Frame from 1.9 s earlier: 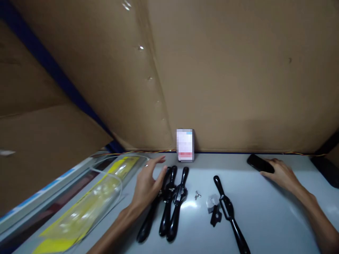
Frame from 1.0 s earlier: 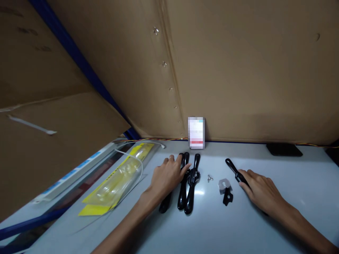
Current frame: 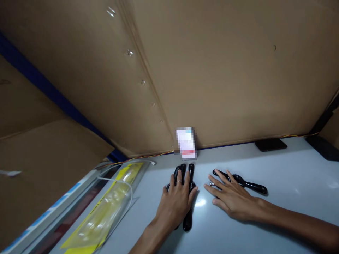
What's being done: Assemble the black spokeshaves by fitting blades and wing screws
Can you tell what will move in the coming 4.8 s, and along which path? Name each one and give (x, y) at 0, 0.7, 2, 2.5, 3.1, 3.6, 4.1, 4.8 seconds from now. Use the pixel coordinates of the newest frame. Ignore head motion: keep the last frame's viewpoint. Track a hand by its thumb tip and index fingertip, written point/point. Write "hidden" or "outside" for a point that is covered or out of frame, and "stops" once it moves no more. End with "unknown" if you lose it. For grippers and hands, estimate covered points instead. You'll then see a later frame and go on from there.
black spokeshave: (237, 181) (260, 165) stops
black spokeshave: (190, 189) (202, 180) (213, 207) (213, 209) (214, 207) (212, 205) stops
black spokeshave: (181, 185) (196, 177) (189, 176) stops
black spokeshave: (171, 185) (185, 177) (183, 172) stops
slotted steel blade: (213, 186) (236, 177) stops
black cap plate: (238, 189) (252, 174) stops
left hand: (193, 188)/(188, 172) (204, 183)/(209, 169) (213, 214)/(214, 198) (213, 216)/(213, 203) (212, 214)/(213, 198) (208, 212)/(212, 196) stops
right hand: (212, 202)/(203, 186) (227, 181)/(222, 167) (219, 205)/(214, 210) unknown

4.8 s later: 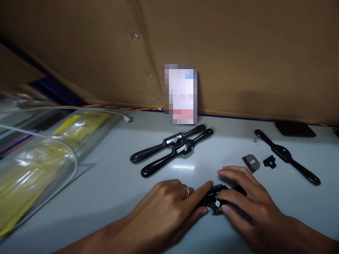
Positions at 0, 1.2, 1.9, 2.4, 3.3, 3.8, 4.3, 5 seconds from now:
silver wing screw: (218, 203) (216, 205) (222, 213) (222, 207) (226, 210) hidden hidden (227, 165)
black cap plate: (215, 207) hidden (218, 213) (218, 214) (219, 212) (228, 170) (231, 176) (232, 176)
left hand: (206, 206)/(212, 184) (206, 206)/(213, 184) (207, 212)/(216, 188) (205, 212)/(216, 190) (207, 213)/(215, 191) stops
right hand: (229, 203)/(217, 201) (221, 221)/(211, 209) (223, 215)/(227, 228) (222, 209)/(217, 203) (230, 222)/(215, 219) (235, 174)/(228, 177) (239, 173)/(231, 179) (233, 216)/(215, 212)

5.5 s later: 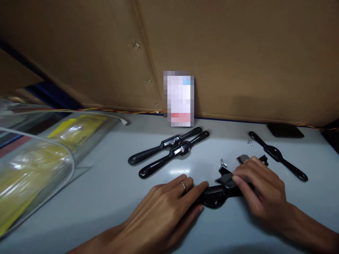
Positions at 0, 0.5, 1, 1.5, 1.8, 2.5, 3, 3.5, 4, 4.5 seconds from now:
black spokeshave: (214, 196) (213, 191) (224, 160) (245, 151) (242, 150) stops
black spokeshave: (180, 150) (180, 150) (183, 154) (201, 175) (215, 203) stops
slotted steel blade: (243, 159) (243, 159) (248, 155) (254, 153) (257, 153) stops
silver wing screw: (222, 164) (222, 164) (217, 152) (232, 132) stops
slotted steel blade: (227, 181) (229, 168) (236, 155) (246, 153) (252, 152) stops
silver wing screw: hidden hidden hidden (202, 177) (219, 208) stops
left hand: (199, 202)/(211, 186) (184, 167)/(192, 148) (181, 163)/(190, 149) (187, 178)/(204, 160) (201, 201)/(209, 188) (204, 213)/(212, 190) stops
right hand: (239, 174)/(233, 185) (215, 212)/(204, 196) (236, 170)/(219, 157) (248, 150)/(242, 136) (224, 198)/(228, 202) (220, 206)/(220, 203) (219, 206)/(218, 203) (221, 210)/(214, 203) (223, 208)/(219, 209) (224, 206)/(218, 207)

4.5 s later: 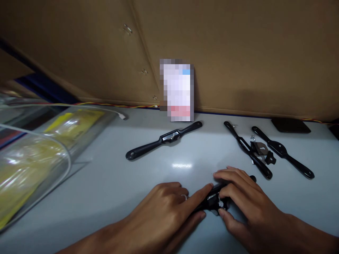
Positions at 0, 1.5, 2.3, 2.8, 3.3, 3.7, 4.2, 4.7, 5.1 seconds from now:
silver wing screw: (221, 204) (221, 205) (221, 206) (220, 206) (222, 206) (221, 204) (230, 176) (224, 156) (224, 156)
black cap plate: hidden (219, 208) (219, 208) hidden hidden hidden (220, 206) (215, 205) (225, 191)
right hand: (225, 203)/(219, 204) (235, 210)/(238, 221) (238, 204)/(221, 206) (239, 208)/(219, 210) (231, 221)/(217, 229) (221, 204)/(218, 203) (235, 174)/(229, 180) (224, 213)/(212, 207) (229, 219)/(209, 208)

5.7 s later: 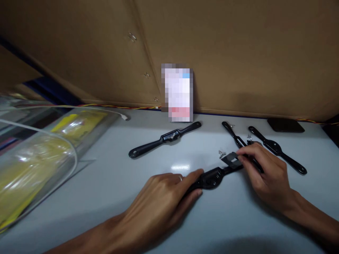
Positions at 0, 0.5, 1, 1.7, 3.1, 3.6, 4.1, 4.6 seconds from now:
black spokeshave: (211, 179) (207, 157) (209, 160) (224, 178) (229, 144) stops
black spokeshave: (171, 136) (170, 138) (188, 150) (204, 165) (215, 194) (215, 196) stops
black cap plate: (233, 171) (241, 161) (245, 163) (245, 163) hidden hidden hidden hidden
slotted steel blade: (232, 160) (236, 160) (238, 161) (242, 163) stops
silver wing screw: hidden hidden hidden (204, 170) (212, 207) (219, 204) stops
left hand: (199, 188)/(204, 173) (183, 152)/(184, 137) (193, 174)/(198, 143) (192, 173)/(202, 158) (204, 202)/(213, 192) (206, 203)/(213, 186) (206, 207)/(213, 188) (207, 207)/(214, 187)
right hand: (244, 156)/(237, 158) (243, 145)/(239, 142) (212, 194)/(209, 166) (221, 212)/(219, 214) (227, 200)/(210, 211) (210, 209)/(221, 200) (213, 200)/(221, 201) (217, 198)/(219, 201)

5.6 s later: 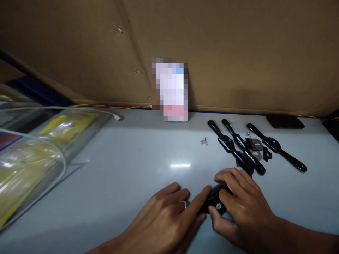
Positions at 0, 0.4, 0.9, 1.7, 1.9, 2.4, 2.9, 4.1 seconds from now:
silver wing screw: (218, 206) (218, 205) (215, 212) (216, 211) (217, 211) (216, 210) (218, 209) (218, 208)
left hand: (202, 208)/(211, 187) (201, 206)/(212, 186) (200, 209)/(209, 200) (199, 209)/(213, 190) stops
right hand: (215, 200)/(215, 204) (217, 199)/(213, 204) (219, 217)/(212, 223) (225, 207)/(220, 231) (218, 223)/(218, 237) (218, 218)/(223, 230) (218, 227)/(230, 247) (225, 227)/(211, 230)

